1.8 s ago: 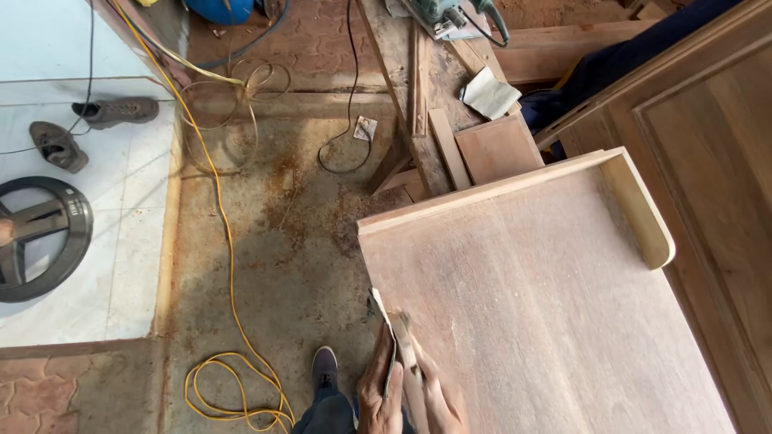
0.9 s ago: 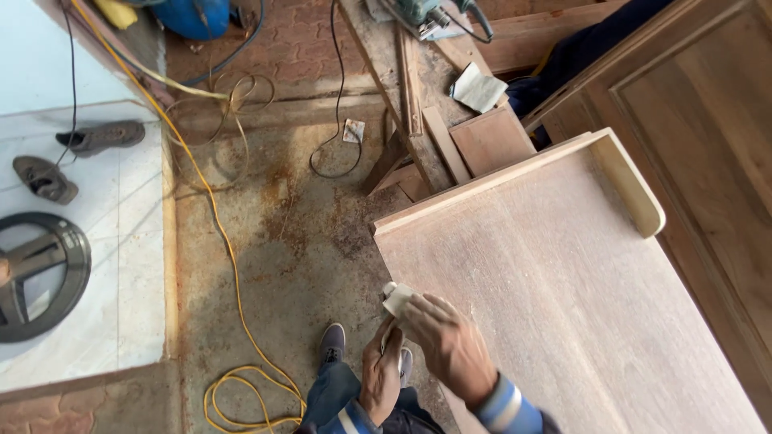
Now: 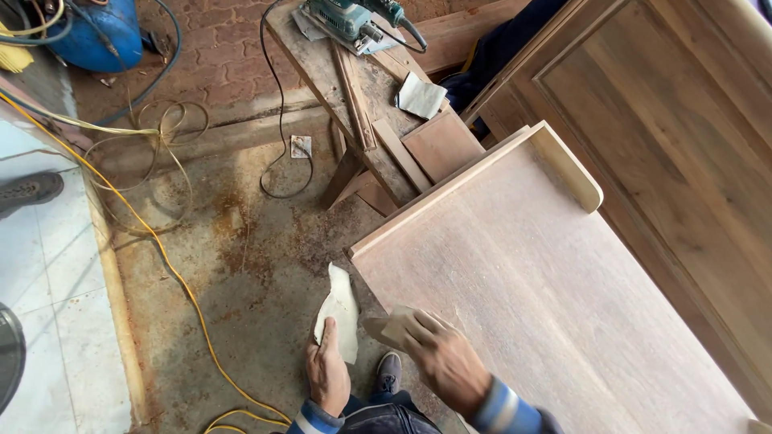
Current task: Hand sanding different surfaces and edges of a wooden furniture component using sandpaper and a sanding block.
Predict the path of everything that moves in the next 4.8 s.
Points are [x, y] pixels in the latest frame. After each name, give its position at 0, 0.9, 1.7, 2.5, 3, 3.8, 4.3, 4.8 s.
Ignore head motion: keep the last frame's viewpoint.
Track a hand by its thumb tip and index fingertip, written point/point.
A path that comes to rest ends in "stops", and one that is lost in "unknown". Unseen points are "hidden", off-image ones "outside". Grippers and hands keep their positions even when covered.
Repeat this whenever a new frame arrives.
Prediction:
large torn sandpaper sheet: [339, 312] [324, 315] [300, 297] [389, 209] [378, 217] [386, 211] [376, 215] [400, 205]
small folded sandpaper piece: [399, 324] [494, 320] [482, 188] [529, 146] [533, 148] [509, 161] [504, 143] [502, 137]
left hand: [328, 319]/[341, 314] [310, 333]/[317, 322] [325, 295]/[314, 278] [385, 231]/[394, 202] [368, 238]/[380, 214] [377, 235]/[386, 211] [369, 240]/[375, 214] [391, 233]/[401, 203]
right hand: [411, 345]/[406, 336] [503, 344]/[498, 332] [475, 217]/[480, 188] [514, 148]/[529, 144] [534, 131]/[531, 135] [488, 146]/[511, 156] [478, 154]/[512, 135] [495, 154]/[506, 127]

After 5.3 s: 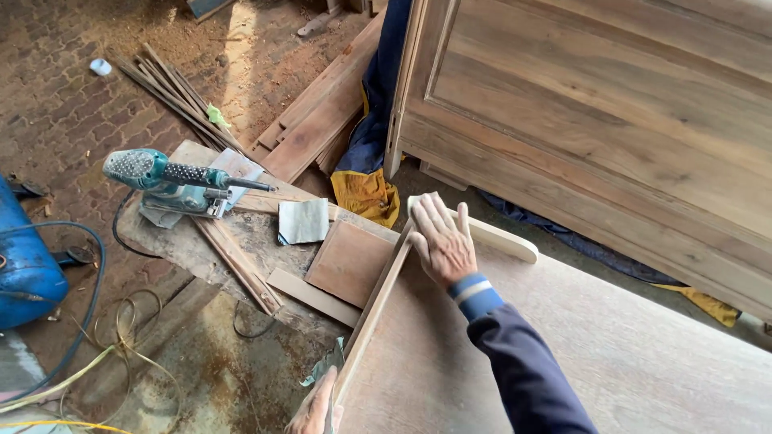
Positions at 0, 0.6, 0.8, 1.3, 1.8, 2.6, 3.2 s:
large torn sandpaper sheet: [328, 369] [321, 386] [319, 392] [313, 407] [309, 407] [311, 406] [277, 419]
small folded sandpaper piece: [421, 206] [352, 317] [396, 235] [390, 250] [358, 288] [404, 221] [293, 433]
right hand: [401, 249]/[402, 214] [365, 333]/[357, 291] [393, 274]/[379, 246] [379, 302]/[371, 268] [361, 340]/[352, 296] [398, 264]/[385, 240] outside/[300, 427]

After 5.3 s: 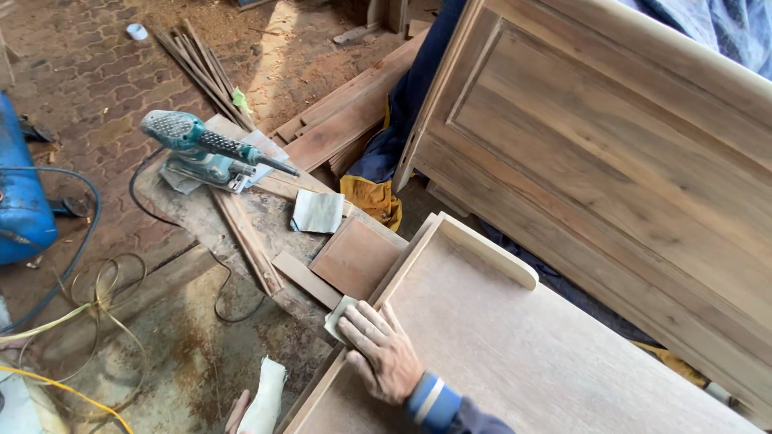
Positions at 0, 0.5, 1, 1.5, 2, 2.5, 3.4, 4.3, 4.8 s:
small folded sandpaper piece: [344, 318] [443, 230] [485, 247] [446, 220] [463, 232] [472, 231] [452, 218] [425, 231] [404, 252]
right hand: [349, 351]/[341, 318] [456, 250]/[452, 228] [487, 267]/[494, 258] [457, 232]/[454, 202] [478, 242]/[466, 212] [485, 239]/[478, 215] [445, 230]/[446, 207] [422, 246]/[420, 224] [398, 271]/[393, 246]

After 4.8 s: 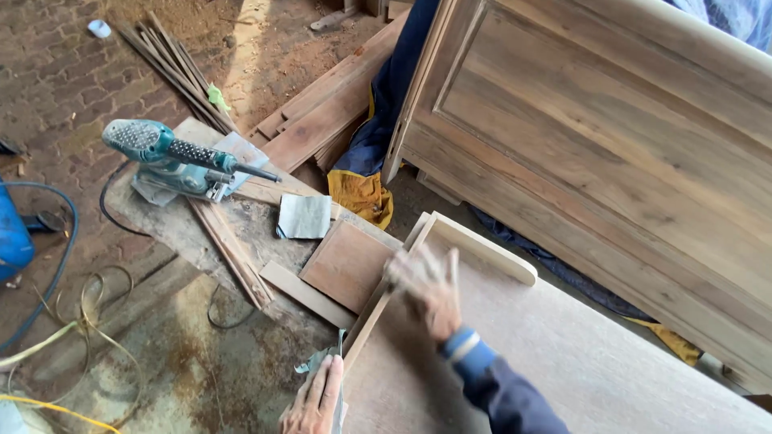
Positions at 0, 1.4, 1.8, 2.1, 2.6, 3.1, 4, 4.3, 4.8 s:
large torn sandpaper sheet: [326, 363] [283, 433] outside outside outside outside outside [185, 418] [92, 352]
small folded sandpaper piece: [399, 269] [360, 324] [349, 355] [387, 308] [341, 372] outside [363, 301] [376, 274] outside
left hand: [334, 398]/[335, 362] outside outside/[264, 433] outside outside outside/[239, 433] outside outside/[175, 432] [60, 365]/[94, 338]
right hand: [395, 289]/[387, 264] [366, 340]/[345, 323] [354, 369]/[341, 342] [389, 324]/[376, 301] [345, 408]/[325, 385] outside [370, 299]/[359, 290] [369, 284]/[363, 274] outside

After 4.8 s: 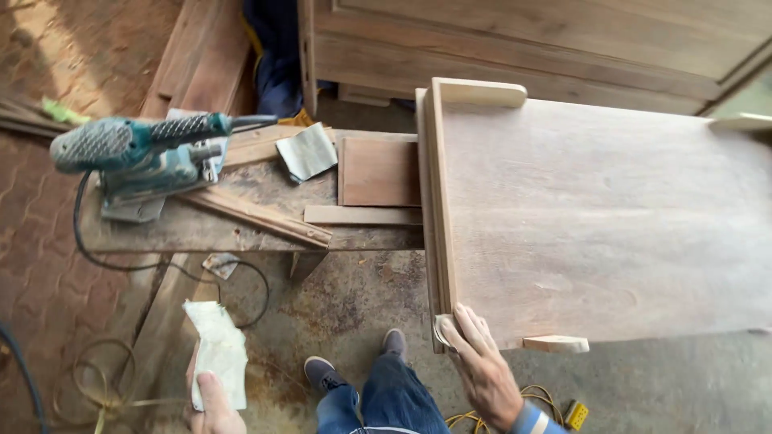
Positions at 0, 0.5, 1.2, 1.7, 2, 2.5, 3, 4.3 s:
large torn sandpaper sheet: [218, 353] [332, 226] [470, 119] stops
small folded sandpaper piece: [445, 330] [443, 309] [444, 220] [440, 227] [455, 324] [453, 334] [450, 301] [455, 362]
left hand: [204, 374]/[206, 345] [319, 235]/[327, 210] [459, 146]/[482, 129] [471, 151]/[480, 140] [468, 151]/[478, 141] [464, 153]/[473, 142] stops
right hand: [453, 357]/[440, 322] [451, 340]/[454, 294] [441, 248]/[458, 210] [433, 241]/[451, 217] [445, 334]/[467, 306] [445, 349]/[467, 323] [435, 311]/[456, 285] [444, 374]/[465, 351]

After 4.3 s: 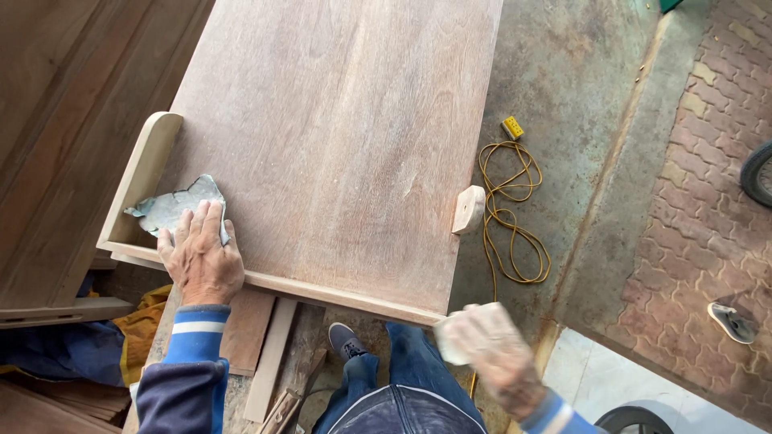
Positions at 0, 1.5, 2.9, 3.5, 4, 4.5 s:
small folded sandpaper piece: [458, 338] [425, 323] [418, 324] [404, 321] [476, 334] [401, 328]
left hand: [228, 224]/[217, 202] [227, 223]/[217, 203] [227, 223]/[216, 203] [228, 224]/[217, 202] [228, 224]/[216, 204] [223, 242]/[212, 205]
right hand: [465, 348]/[452, 328] [436, 337]/[427, 314] [426, 348]/[416, 320] [424, 341]/[408, 317] [484, 348]/[469, 334] [425, 346]/[404, 320]

